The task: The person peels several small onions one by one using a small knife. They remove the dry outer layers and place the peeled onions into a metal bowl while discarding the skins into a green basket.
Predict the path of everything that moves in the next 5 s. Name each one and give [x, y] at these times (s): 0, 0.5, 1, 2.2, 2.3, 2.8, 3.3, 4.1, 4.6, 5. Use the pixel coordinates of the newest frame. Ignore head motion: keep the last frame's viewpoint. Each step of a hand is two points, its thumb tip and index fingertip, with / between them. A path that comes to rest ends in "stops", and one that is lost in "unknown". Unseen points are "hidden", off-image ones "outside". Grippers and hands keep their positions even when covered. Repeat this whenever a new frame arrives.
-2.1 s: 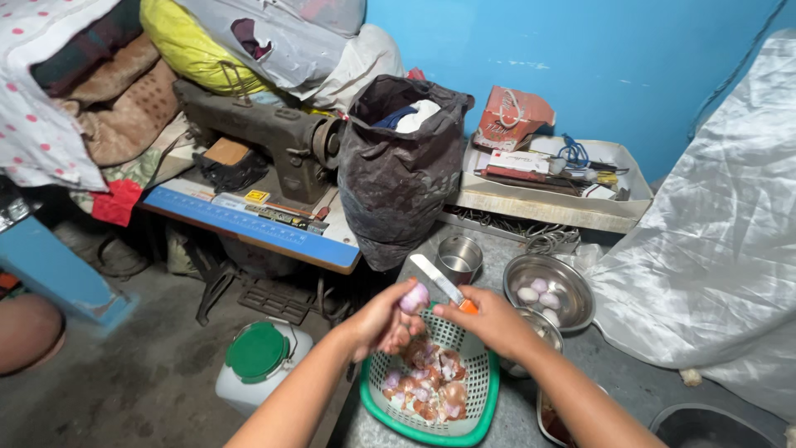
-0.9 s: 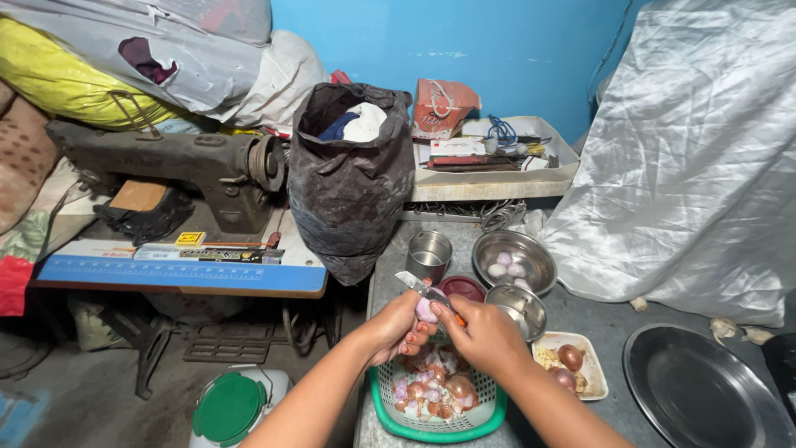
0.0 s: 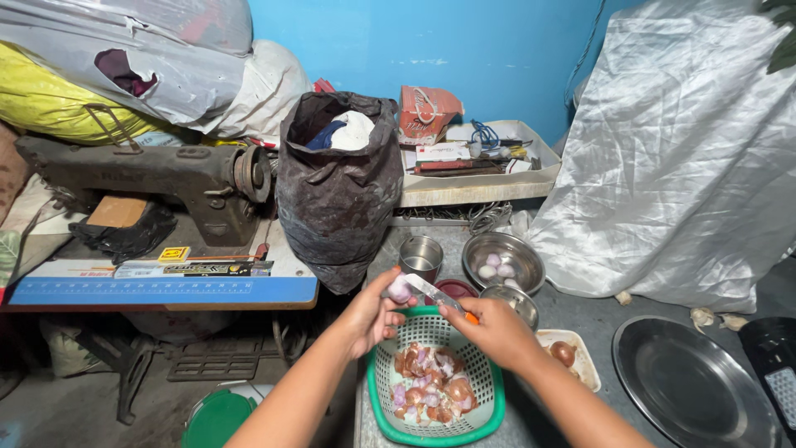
small knife with orange handle: [446, 301] [464, 291] [499, 240] [504, 264] [504, 267] [517, 286] [520, 285] [541, 298] [556, 327] [573, 317]
peeled pale purple onion: [399, 289] [413, 291] [485, 246] [490, 261] [490, 263] [482, 272] [487, 273] hidden hidden hidden
brown-skinned onion: [561, 353] [561, 353] [561, 353] [561, 353] [561, 353] [561, 353] [561, 353] [561, 353] [522, 350] [486, 346]
left hand: [393, 268]/[410, 291] [425, 299]/[417, 282] [496, 243]/[496, 249] [481, 265]/[488, 269] [480, 270]/[485, 270] [482, 274]/[476, 277] [491, 272]/[481, 271] [472, 270]/[468, 275] [453, 291]/[457, 290] [401, 311]/[406, 309]
right hand: [444, 315]/[462, 328] [460, 324]/[471, 312] [485, 265]/[505, 257] [500, 256]/[511, 285] [498, 256]/[508, 285] [494, 264]/[514, 281] [495, 260]/[515, 278] [533, 314]/[527, 305] [551, 352]/[565, 335] [553, 328]/[572, 319]

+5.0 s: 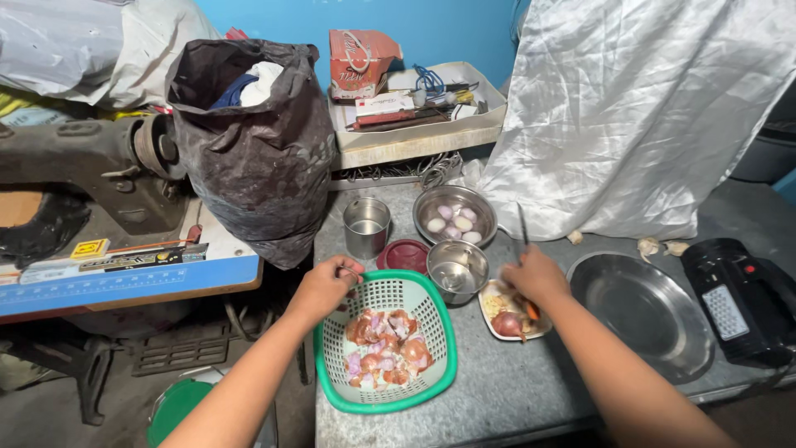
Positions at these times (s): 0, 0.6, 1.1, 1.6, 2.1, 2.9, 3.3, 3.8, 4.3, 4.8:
small knife with orange handle: [526, 259] [418, 290] [404, 300] [390, 296] [389, 317] [386, 267] [407, 304] [389, 272] [408, 315] [407, 310]
brown-skinned onion: [437, 296] [371, 303] [349, 306] [359, 322] [356, 299] [376, 283] [373, 269] [373, 277] [365, 268] [375, 285]
left hand: [351, 276]/[357, 273] [359, 292]/[376, 298] [349, 318]/[353, 286] [354, 296]/[376, 313] [341, 277]/[367, 306] [364, 269]/[377, 263] [383, 272]/[367, 250] [356, 263]/[379, 269] [377, 268]/[361, 253] [367, 281]/[383, 272]
right hand: [507, 272]/[526, 261] [387, 295]/[398, 292] [382, 289]/[381, 295] [367, 306]/[369, 298] [370, 283]/[387, 319] [386, 251]/[391, 292] [393, 249]/[399, 298] [380, 260]/[377, 297] [388, 251]/[395, 300] [386, 265]/[407, 308]

